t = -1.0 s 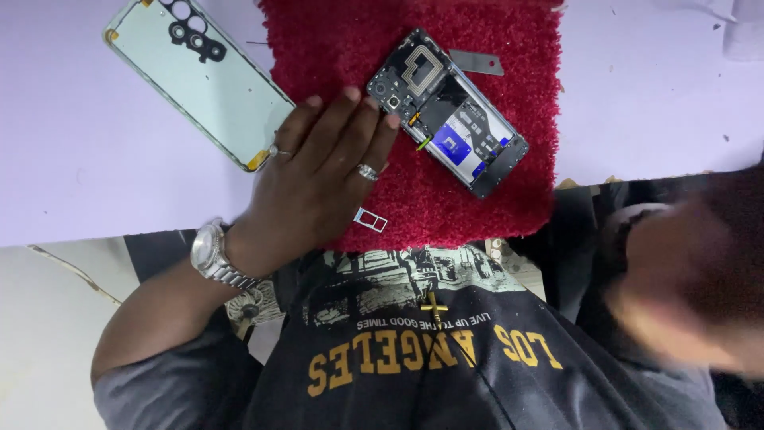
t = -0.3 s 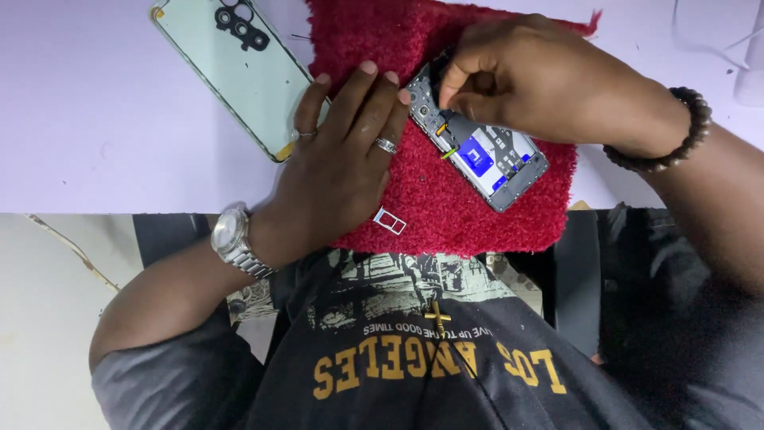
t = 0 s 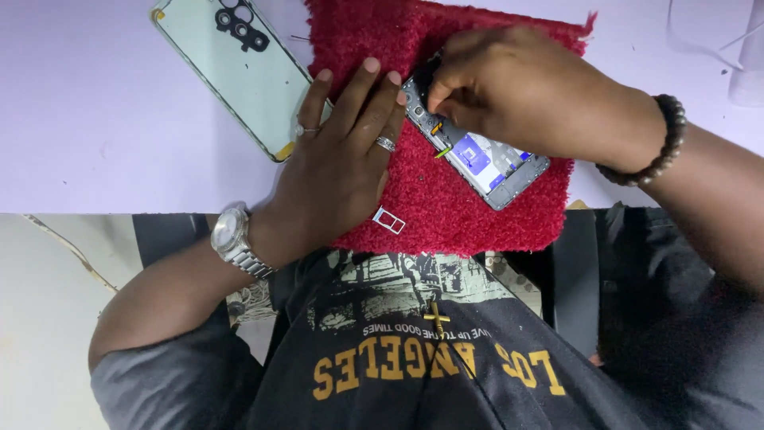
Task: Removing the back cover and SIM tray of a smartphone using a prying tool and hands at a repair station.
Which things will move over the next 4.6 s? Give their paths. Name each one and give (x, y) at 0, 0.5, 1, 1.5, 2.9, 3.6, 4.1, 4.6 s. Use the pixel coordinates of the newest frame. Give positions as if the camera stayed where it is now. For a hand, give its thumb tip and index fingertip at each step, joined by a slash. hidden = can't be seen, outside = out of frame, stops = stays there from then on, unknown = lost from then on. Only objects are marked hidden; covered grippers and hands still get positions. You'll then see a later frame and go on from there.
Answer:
opened smartphone with exposed battery: (473, 131) (473, 131) (473, 131) (473, 131) (473, 131) (425, 138) (421, 148) (421, 148)
white SIM tray: (389, 220) (389, 220) (389, 220) (389, 220) (397, 216) (279, 114) (174, 23) (174, 23)
left hand: (388, 153)/(402, 102) (386, 152)/(398, 112) (384, 152)/(399, 105) (384, 156)/(399, 99) (387, 233)/(398, 180) (178, 25)/(174, 42) (425, 266)/(411, 231) (414, 239)/(442, 223)
right hand: (445, 113)/(434, 112) (441, 114)/(453, 128) (459, 91)/(443, 95) (430, 118)/(419, 105) (645, 154)/(668, 118) (439, 217)/(507, 114) (539, 115)/(544, 86) unknown

